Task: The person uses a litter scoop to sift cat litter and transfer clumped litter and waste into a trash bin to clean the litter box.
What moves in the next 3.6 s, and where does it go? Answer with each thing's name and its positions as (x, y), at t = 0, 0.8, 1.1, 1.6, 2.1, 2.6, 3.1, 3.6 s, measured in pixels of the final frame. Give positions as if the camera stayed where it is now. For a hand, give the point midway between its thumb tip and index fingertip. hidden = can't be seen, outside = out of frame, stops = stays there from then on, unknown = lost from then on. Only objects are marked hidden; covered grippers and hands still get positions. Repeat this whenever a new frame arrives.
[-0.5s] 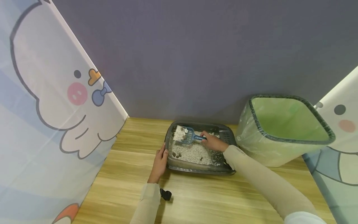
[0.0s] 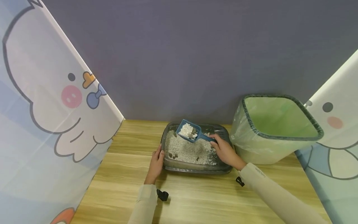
blue slotted litter scoop: (196, 134) (198, 136) (198, 136) (217, 122) (261, 107) (293, 117) (303, 110) (215, 140)
scoopful of white litter clumps and waste: (189, 131) (193, 134) (192, 134) (210, 115) (253, 99) (280, 113) hidden hidden
right hand: (210, 141) (212, 143) (212, 142) (235, 131) (286, 117) (318, 124) (331, 120) (230, 148)

